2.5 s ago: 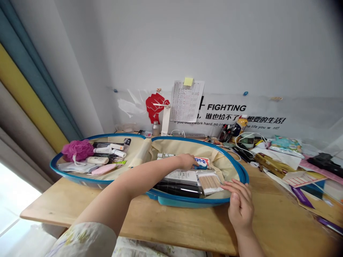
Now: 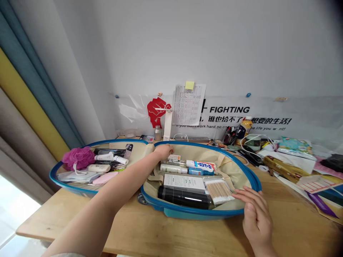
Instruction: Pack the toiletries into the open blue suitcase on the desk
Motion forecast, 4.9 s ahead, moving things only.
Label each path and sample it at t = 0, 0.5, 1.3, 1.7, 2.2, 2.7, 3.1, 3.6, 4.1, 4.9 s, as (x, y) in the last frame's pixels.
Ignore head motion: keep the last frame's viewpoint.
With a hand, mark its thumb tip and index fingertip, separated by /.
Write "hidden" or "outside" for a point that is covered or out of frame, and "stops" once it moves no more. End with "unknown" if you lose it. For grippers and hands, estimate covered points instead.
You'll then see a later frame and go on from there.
small white bottle: (122, 160) (122, 160) (122, 160) (122, 160) (151, 146) (173, 170) (171, 172) stops
white squeeze tube: (105, 157) (105, 157) (105, 157) (105, 157) (105, 157) (105, 157) (105, 157) (105, 157) (106, 158) (173, 160)
left hand: (173, 156)/(172, 152) (173, 157)/(172, 153) (107, 157)/(114, 152) (118, 162)/(123, 158) (145, 148)/(147, 144) (165, 173)/(166, 169) (159, 153)/(160, 152) (104, 158)/(103, 154) (104, 160)/(103, 155) (167, 160)/(169, 157)

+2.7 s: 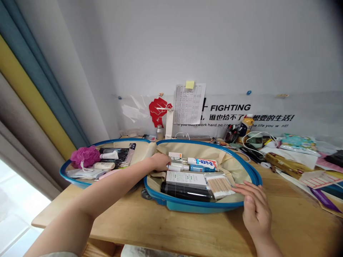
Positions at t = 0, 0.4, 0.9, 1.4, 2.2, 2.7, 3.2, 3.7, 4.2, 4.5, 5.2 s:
white squeeze tube: (109, 156) (109, 156) (109, 156) (110, 156) (174, 157) (174, 164) stops
small white-capped vial: hidden hidden hidden hidden (111, 152) (111, 152) (111, 152) (112, 150) (113, 149) (137, 135) hidden
left hand: (167, 170)/(168, 166) (161, 151)/(162, 150) (109, 157)/(108, 153) (108, 158)/(108, 154) (169, 158)/(171, 155) (170, 162)/(171, 161) (172, 162)/(171, 161) (122, 147)/(121, 143) (116, 152)/(115, 147) (137, 139)/(138, 135) unknown

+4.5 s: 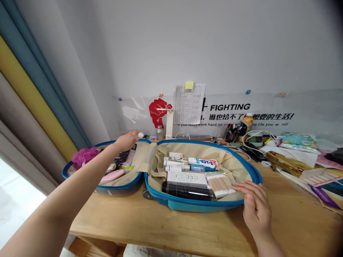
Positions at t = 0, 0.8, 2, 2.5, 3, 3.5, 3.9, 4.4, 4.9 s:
small white-capped vial: (138, 136) hidden (175, 160) stops
cream rectangular case: (110, 168) (110, 168) hidden (111, 157) (175, 148) (175, 154) stops

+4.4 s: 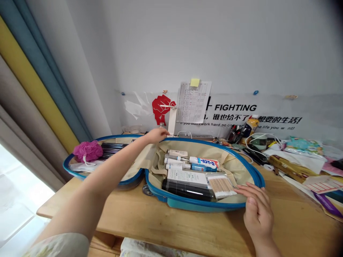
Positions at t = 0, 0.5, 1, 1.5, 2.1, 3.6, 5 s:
tiny cosmetic item: hidden (125, 160) (125, 160) (126, 157) (134, 149) hidden hidden
left hand: (164, 137)/(167, 136) (120, 150)/(124, 151) (121, 163)/(128, 158) (122, 164)/(128, 159) (136, 153)/(137, 150) (196, 156)/(196, 151) unknown

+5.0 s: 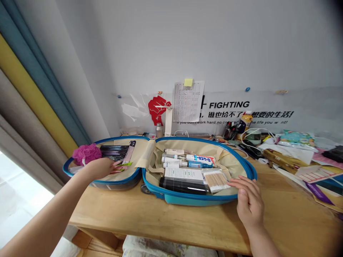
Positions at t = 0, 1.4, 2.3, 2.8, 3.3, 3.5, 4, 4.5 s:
slim green and pink packet: hidden (114, 171) (118, 170) (121, 167) (163, 154) (178, 164) (181, 169) (179, 169)

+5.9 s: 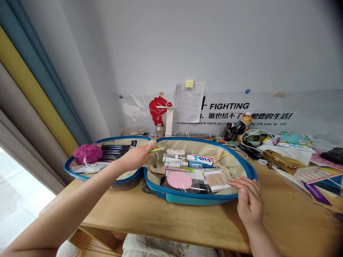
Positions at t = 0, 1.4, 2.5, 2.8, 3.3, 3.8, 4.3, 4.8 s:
slim green and pink packet: (154, 150) (183, 174) stops
slim green and pink packet: (125, 164) (125, 164) (124, 165) (130, 154) (183, 171) (183, 175) stops
left hand: (152, 153)/(154, 151) (176, 172)/(183, 167) (126, 167)/(126, 166) (131, 155)/(132, 155) (178, 173)/(185, 169) (179, 176)/(184, 169) (179, 182)/(182, 173) (179, 181)/(184, 174)

